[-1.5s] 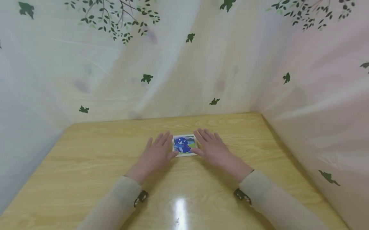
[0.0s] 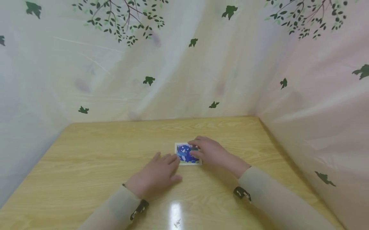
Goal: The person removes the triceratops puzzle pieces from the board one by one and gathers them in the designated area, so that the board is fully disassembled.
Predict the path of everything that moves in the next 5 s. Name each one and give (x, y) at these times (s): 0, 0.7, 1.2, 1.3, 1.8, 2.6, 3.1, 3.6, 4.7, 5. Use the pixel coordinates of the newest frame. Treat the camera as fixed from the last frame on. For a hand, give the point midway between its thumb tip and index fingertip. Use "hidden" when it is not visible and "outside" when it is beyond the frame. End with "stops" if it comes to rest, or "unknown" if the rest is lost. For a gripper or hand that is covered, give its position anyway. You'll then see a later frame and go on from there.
blue and pale corner puzzle piece: (181, 148) (181, 149) (181, 149) (182, 149) (182, 148) (182, 146) (185, 140) (197, 140) (210, 145) (210, 146)
right hand: (189, 149) (182, 146) (182, 149) (182, 150) (182, 148) (182, 147) (186, 139) (198, 138) (209, 142) (209, 143)

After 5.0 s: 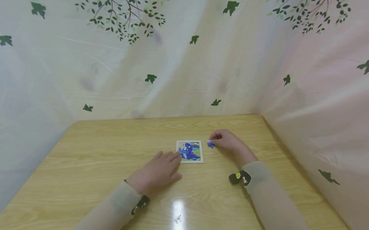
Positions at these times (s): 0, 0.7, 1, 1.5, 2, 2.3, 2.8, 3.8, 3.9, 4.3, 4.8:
right hand: (210, 141) (210, 141) (212, 133) (200, 130) (186, 140) (185, 143) (186, 146) (186, 146) (186, 146) (186, 145) (187, 138)

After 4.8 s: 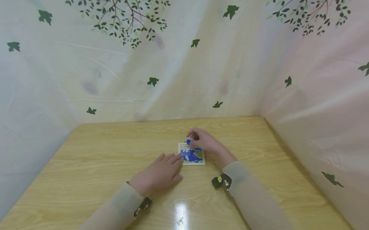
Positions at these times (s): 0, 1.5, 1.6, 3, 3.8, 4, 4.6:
dark blue edge puzzle piece: (189, 141) (216, 140) (218, 142) (218, 145) (217, 145) (217, 145) (221, 144)
right hand: (189, 140) (218, 138) (219, 139) (218, 142) (218, 143) (218, 143) (221, 142)

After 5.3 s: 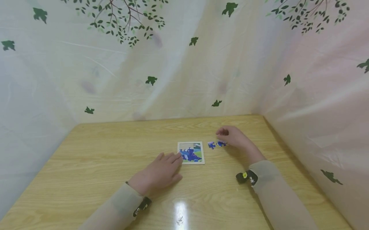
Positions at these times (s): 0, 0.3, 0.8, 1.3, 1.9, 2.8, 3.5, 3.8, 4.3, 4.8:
teal and white corner puzzle piece: (197, 146) (197, 146) (197, 145) (198, 145) (198, 144) (200, 138) (222, 132) (228, 136) (232, 141) (232, 142)
right hand: (217, 136) (207, 136) (195, 145) (196, 148) (196, 148) (200, 140) (220, 130) (225, 134) (230, 140) (230, 141)

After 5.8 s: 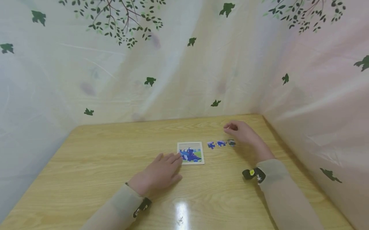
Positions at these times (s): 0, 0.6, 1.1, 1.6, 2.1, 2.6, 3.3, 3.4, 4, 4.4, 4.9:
light blue edge puzzle piece: (183, 153) (183, 153) (182, 153) (183, 152) (182, 151) (189, 143) (208, 145) (210, 145) (213, 152) stops
right hand: (224, 129) (187, 141) (183, 150) (185, 152) (185, 149) (192, 142) (209, 142) (211, 143) (215, 149) stops

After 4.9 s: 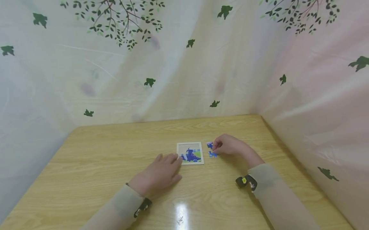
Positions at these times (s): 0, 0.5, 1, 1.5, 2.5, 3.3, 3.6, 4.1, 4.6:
dark blue center puzzle piece: (190, 153) (190, 153) (190, 153) (190, 153) (190, 152) (190, 152) (191, 151) (191, 147) (206, 140)
right hand: (214, 152) (214, 152) (204, 145) (189, 146) (190, 151) (191, 151) (191, 150) (191, 143) (207, 137)

